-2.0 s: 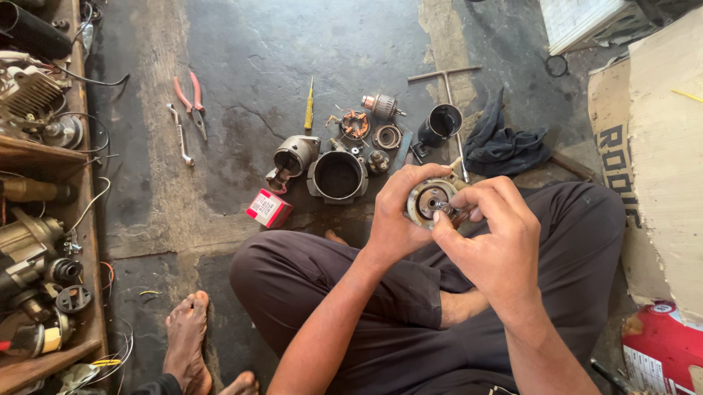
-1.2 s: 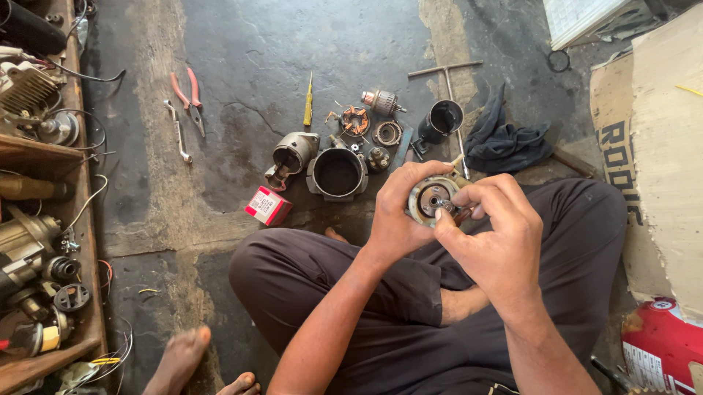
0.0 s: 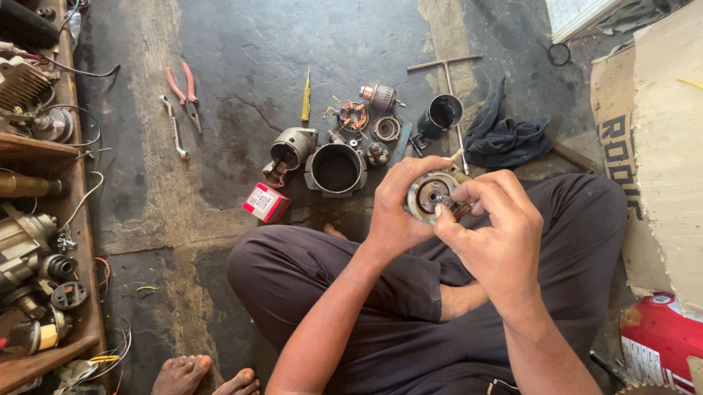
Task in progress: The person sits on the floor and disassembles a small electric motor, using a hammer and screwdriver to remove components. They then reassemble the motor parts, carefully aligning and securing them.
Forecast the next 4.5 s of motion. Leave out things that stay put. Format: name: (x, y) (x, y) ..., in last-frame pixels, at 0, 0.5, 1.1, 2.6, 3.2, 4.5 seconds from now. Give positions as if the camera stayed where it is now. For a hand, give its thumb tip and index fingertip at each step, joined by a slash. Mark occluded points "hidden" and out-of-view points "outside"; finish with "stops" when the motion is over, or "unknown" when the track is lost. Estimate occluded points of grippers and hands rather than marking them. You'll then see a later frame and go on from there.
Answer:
round metal starter drive assembly: (433, 196) (433, 195) (436, 195) (437, 192) (436, 193) (401, 177)
small steel pinion gear: (449, 204) (483, 191) (445, 197) (450, 200) (451, 199) (484, 159)
left hand: (451, 206)/(444, 161) (463, 206)/(443, 161) (461, 208)/(446, 160) (455, 205)/(446, 158) (460, 205)/(447, 157) (441, 186)/(411, 141)
right hand: (441, 210)/(457, 194) (486, 204)/(496, 175) (456, 210)/(456, 192) (448, 208)/(461, 188) (448, 208)/(462, 192) (477, 166)/(487, 158)

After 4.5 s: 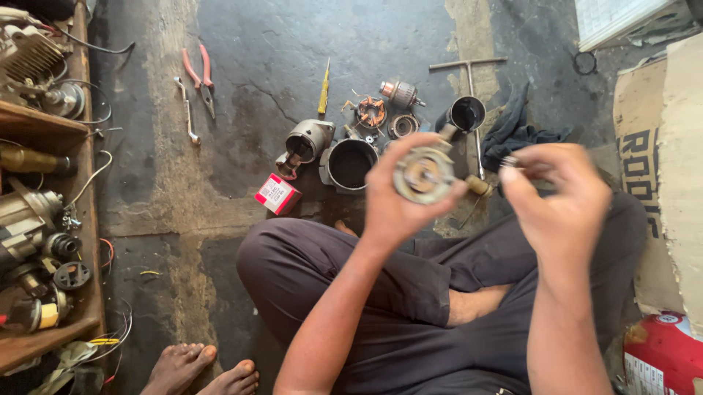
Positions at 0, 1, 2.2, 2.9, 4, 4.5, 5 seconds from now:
round metal starter drive assembly: (423, 174) (337, 137) (423, 149) (439, 168) (451, 185) (462, 198) (461, 239)
small steel pinion gear: (510, 162) hidden (440, 154) hidden (464, 192) (477, 207) (493, 255)
left hand: (463, 187)/(436, 139) (381, 140)/(338, 98) (452, 163)/(437, 120) (469, 189)/(457, 138) (464, 198)/(466, 156) (480, 217)/(489, 159) (482, 256)/(469, 191)
right hand: (502, 169)/(513, 161) (370, 127)/(377, 128) (438, 167)/(440, 146) outside (458, 200)/(473, 187) (471, 213)/(488, 202) (479, 258)/(500, 249)

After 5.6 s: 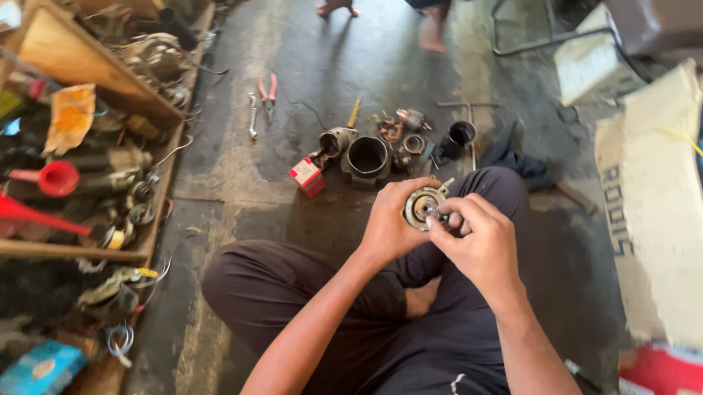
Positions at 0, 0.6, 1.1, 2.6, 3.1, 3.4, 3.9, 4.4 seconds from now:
round metal starter drive assembly: (424, 208) (403, 219) (401, 206) (395, 212) stops
small steel pinion gear: (439, 216) (414, 225) (415, 212) (409, 218) stops
left hand: (439, 224)/(435, 185) (417, 229)/(409, 199) (415, 216)/(403, 183) (414, 221)/(402, 191) stops
right hand: (432, 222)/(442, 210) (406, 224)/(417, 219) (409, 217)/(419, 206) (400, 217)/(412, 212) stops

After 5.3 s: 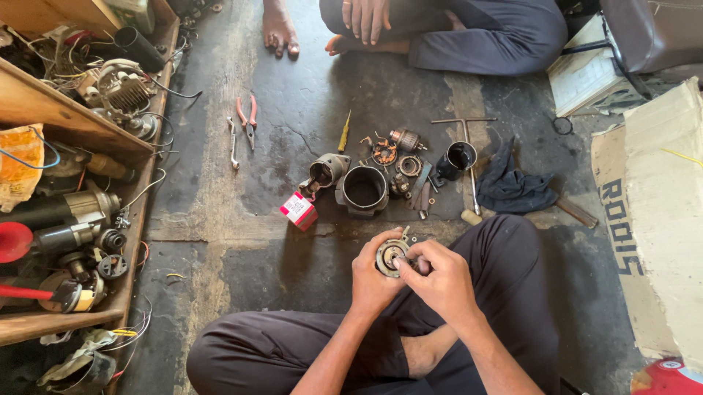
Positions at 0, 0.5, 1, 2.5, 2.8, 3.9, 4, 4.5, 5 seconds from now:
right hand: (401, 263)/(411, 257) (402, 266)/(403, 251) (399, 262)/(409, 252) (400, 262)/(409, 251) (400, 262)/(409, 251) (414, 248)/(418, 234) (485, 198)/(491, 188) (500, 191)/(520, 173) (454, 233)/(464, 214)

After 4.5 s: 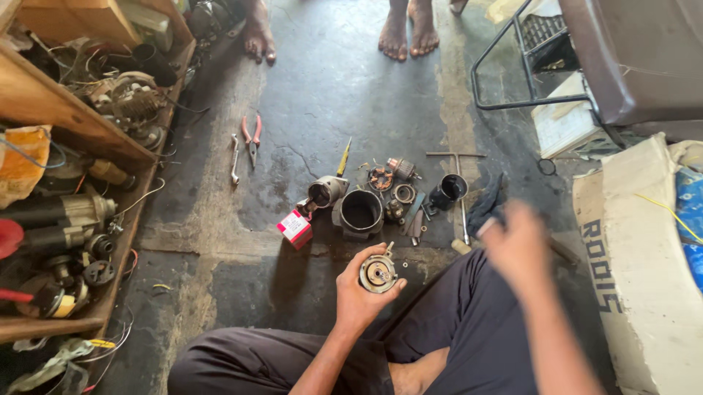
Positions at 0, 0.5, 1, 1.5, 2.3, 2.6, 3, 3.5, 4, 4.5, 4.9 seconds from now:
round metal starter drive assembly: (378, 273) (380, 271) (383, 273) (398, 264) (400, 276) (374, 288) (386, 283) (386, 275) (386, 272) (387, 277) (390, 278)
left hand: (401, 282)/(382, 249) (406, 281)/(385, 249) (408, 289)/(391, 255) (428, 283)/(407, 248) (428, 295)/(407, 264) (401, 300)/(381, 274) (412, 297)/(394, 270) (410, 287)/(392, 259) (409, 280)/(390, 253) (412, 283)/(391, 258) (411, 285)/(392, 259)
right hand: (489, 227)/(508, 211) (445, 264)/(454, 247) (439, 272)/(446, 262) (467, 280)/(469, 269) (426, 296)/(427, 286) (463, 275)/(461, 263) (396, 319)/(403, 309) (392, 310)/(404, 306) (396, 285)/(405, 272) (395, 283)/(405, 277) (396, 288)/(404, 278)

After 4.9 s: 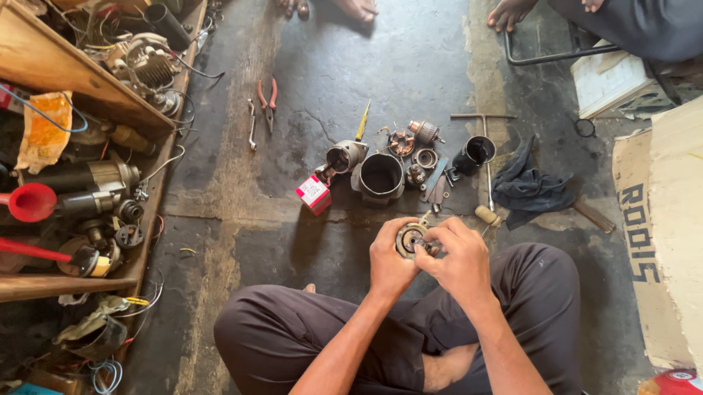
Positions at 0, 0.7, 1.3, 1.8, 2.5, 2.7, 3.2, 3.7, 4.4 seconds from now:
round metal starter drive assembly: (411, 240) (412, 238) (411, 239) (391, 241) (407, 251) (401, 247) stops
small steel pinion gear: (426, 246) (428, 246) (437, 238) (442, 233) (413, 252) hidden hidden hidden hidden
wooden-handled pick tool: (488, 217) (488, 217) (488, 217) (488, 217) (488, 217) (488, 217) (475, 217) (513, 180) (489, 174)
yellow screwdriver: (361, 123) (361, 123) (361, 123) (361, 123) (361, 123) (361, 123) (361, 123) (361, 123) (370, 103)
left hand: (434, 247)/(414, 220) (429, 244)/(413, 220) (425, 245)/(412, 222) (364, 208)/(389, 221) (389, 248)/(415, 258) (387, 252)/(377, 247) (464, 326)/(438, 291) (394, 132)/(383, 138) (366, 115)/(355, 110)
right hand: (418, 249)/(427, 240) (418, 245)/(428, 241) (429, 246)/(435, 239) (436, 239)/(440, 225) (406, 255)/(410, 241) (416, 253)/(421, 233) (478, 220)/(486, 207) (504, 187)/(521, 176) (481, 190)/(482, 178)

